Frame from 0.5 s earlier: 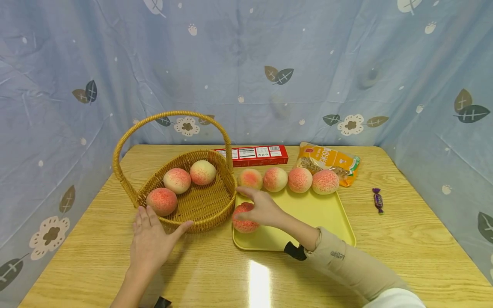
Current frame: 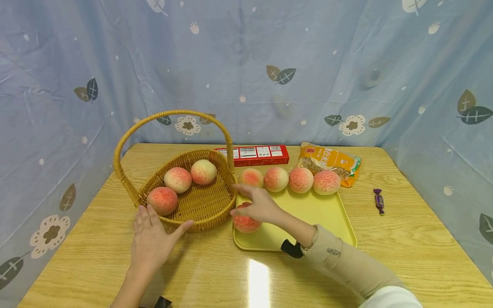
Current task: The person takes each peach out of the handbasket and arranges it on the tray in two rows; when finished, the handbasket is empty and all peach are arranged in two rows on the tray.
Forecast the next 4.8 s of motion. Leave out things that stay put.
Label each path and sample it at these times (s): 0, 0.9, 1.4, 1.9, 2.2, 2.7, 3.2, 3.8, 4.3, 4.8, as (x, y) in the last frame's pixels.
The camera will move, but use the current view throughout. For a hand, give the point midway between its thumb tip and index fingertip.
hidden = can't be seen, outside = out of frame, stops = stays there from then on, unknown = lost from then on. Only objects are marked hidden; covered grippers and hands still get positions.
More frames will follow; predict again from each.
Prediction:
peach: (203, 172) (203, 172) (204, 173) (207, 174) (208, 176) (205, 174) (197, 174) (238, 183) (269, 195) (282, 207)
right hand: (232, 199) (205, 164) (193, 161) (206, 172) (208, 173) (206, 175) (197, 172) (244, 180) (278, 192) (289, 206)

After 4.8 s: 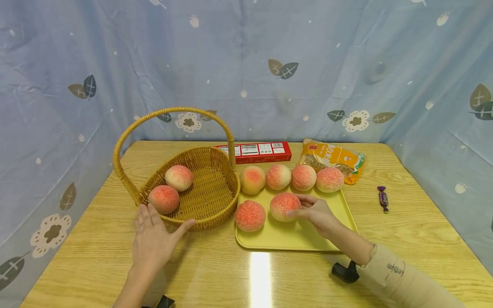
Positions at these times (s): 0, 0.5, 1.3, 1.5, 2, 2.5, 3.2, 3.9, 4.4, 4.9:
peach: (163, 199) (163, 199) (163, 199) (163, 199) (163, 199) (163, 199) (163, 199) (181, 207) (178, 188) (179, 179)
right hand: (292, 204) (286, 210) (285, 208) (285, 205) (273, 187) (225, 175) unknown

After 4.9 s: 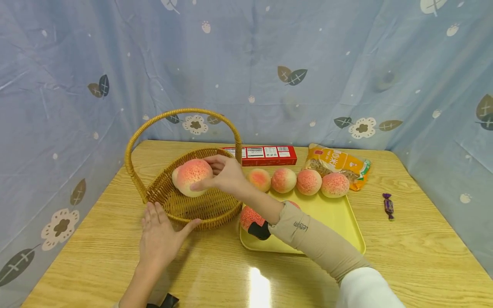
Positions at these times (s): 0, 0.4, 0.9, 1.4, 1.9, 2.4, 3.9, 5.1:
peach: (194, 177) (230, 174) (279, 179) (312, 189) (318, 207) (318, 213) stops
right hand: (198, 173) (235, 171) (285, 177) (317, 187) (321, 206) (319, 213) (316, 209) (315, 211)

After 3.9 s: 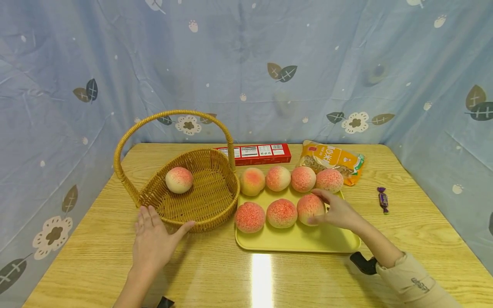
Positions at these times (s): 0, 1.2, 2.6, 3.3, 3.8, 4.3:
peach: (179, 180) (179, 180) (179, 180) (179, 180) (175, 179) (171, 172)
right hand: (310, 206) (309, 208) (210, 172) (185, 163) (182, 173) (179, 168)

